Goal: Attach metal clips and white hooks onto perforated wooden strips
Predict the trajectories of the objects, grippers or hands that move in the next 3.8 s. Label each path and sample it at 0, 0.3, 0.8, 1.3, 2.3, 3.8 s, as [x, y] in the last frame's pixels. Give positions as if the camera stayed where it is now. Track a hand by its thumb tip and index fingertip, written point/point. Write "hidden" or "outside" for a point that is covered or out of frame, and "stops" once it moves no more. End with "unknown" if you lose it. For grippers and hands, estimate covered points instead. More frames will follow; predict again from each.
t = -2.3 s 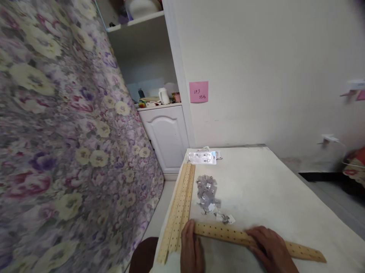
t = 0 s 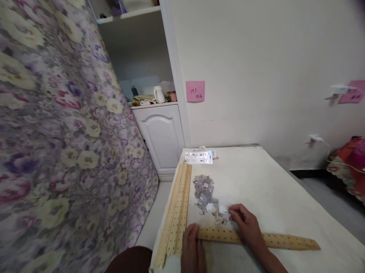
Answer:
white adhesive hook: [224, 213] [210, 225] [199, 235] [204, 246] [199, 232] [199, 233]
left hand: [196, 242]/[197, 228] [195, 243]/[195, 234] [198, 237]/[203, 245] [204, 244]/[202, 259] [198, 254]/[202, 256] [196, 246]/[200, 243]
right hand: [230, 210]/[229, 212] [217, 221]/[216, 223] [209, 236]/[208, 239] [207, 237]/[207, 238] [201, 225]/[201, 229] [203, 226]/[202, 230]

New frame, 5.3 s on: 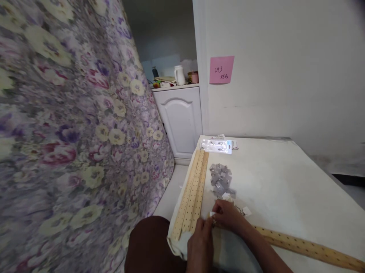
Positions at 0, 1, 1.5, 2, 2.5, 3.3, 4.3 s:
white adhesive hook: [246, 211] [244, 209] [242, 210] [240, 211] [239, 210] [247, 201] [249, 204]
right hand: [218, 216]/[215, 215] [246, 210]/[243, 208] [248, 213]/[244, 213] [247, 212]/[244, 213] [248, 213]/[243, 211] [252, 201]/[251, 199] [257, 205]/[256, 205]

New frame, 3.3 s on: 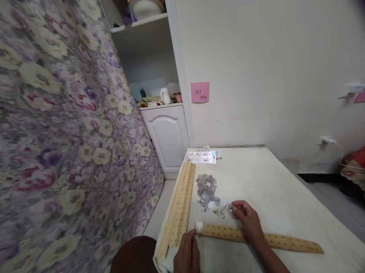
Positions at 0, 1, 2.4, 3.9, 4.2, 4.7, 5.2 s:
white adhesive hook: [230, 208] [231, 210] [218, 244] [218, 228] stops
left hand: [194, 244]/[196, 231] [198, 245]/[200, 234] [214, 242]/[212, 252] [215, 246]/[218, 239] [217, 244]/[218, 236] [218, 244]/[216, 234] [217, 243]/[218, 233]
right hand: [233, 207]/[233, 205] [236, 209]/[236, 210] [219, 245]/[221, 244] [223, 223]/[221, 225] stops

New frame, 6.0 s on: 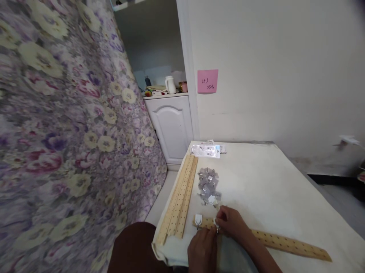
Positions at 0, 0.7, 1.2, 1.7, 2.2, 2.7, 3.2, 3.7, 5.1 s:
white adhesive hook: [216, 224] [217, 223] [213, 217] stops
white adhesive hook: [226, 213] [226, 213] [226, 213] [226, 213] [226, 213] [228, 210] [237, 219] [236, 226] [240, 234]
left hand: [214, 237]/[216, 229] [212, 238]/[216, 230] [210, 240]/[213, 230] [210, 240]/[213, 234] [211, 240]/[214, 236] [211, 240]/[215, 236] [220, 247]/[223, 244] [240, 232]/[234, 228] [245, 239]/[242, 242]
right hand: [220, 221]/[219, 222] [219, 222]/[218, 221] [242, 236]/[237, 223] [243, 239]/[239, 230] [239, 223]/[236, 219] [230, 206]/[229, 208] [238, 211]/[236, 211] [243, 225]/[243, 225] [242, 228]/[242, 229]

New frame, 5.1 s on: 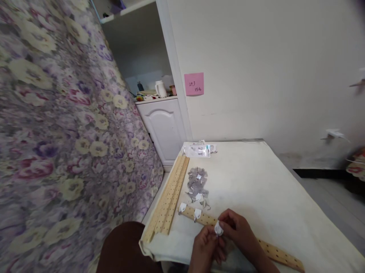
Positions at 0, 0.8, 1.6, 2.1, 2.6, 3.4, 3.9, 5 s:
white adhesive hook: [218, 229] [213, 225] stops
left hand: [220, 233]/[220, 236] [215, 231]/[217, 235] [212, 234]/[215, 236] [214, 232]/[216, 236] [213, 231]/[216, 234] [211, 230]/[214, 223] stops

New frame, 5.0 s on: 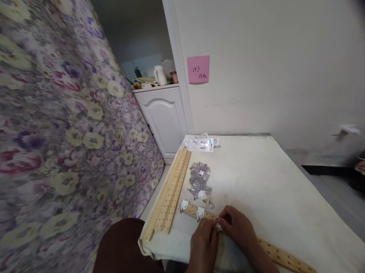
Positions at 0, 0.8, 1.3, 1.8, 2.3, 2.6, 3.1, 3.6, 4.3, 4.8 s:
white adhesive hook: [208, 202] [208, 202] [207, 202] [209, 201] [227, 212] [227, 217] [223, 221] [225, 225] [238, 229] [248, 234]
left hand: [216, 228]/[220, 225] [214, 235]/[218, 240] [212, 236]/[216, 241] [211, 238]/[216, 239] [218, 237]/[220, 233] [231, 226]/[226, 211] [225, 224]/[227, 223] [222, 222]/[223, 231] [230, 223]/[231, 230] [242, 260]/[245, 257]
right hand: [221, 219]/[223, 221] [222, 215]/[223, 218] [215, 206]/[214, 205] [215, 204]/[214, 204] [231, 215]/[232, 215] [232, 221]/[231, 222] [229, 224]/[229, 226] [233, 221]/[234, 226] [240, 224]/[242, 225] [251, 230]/[251, 232]

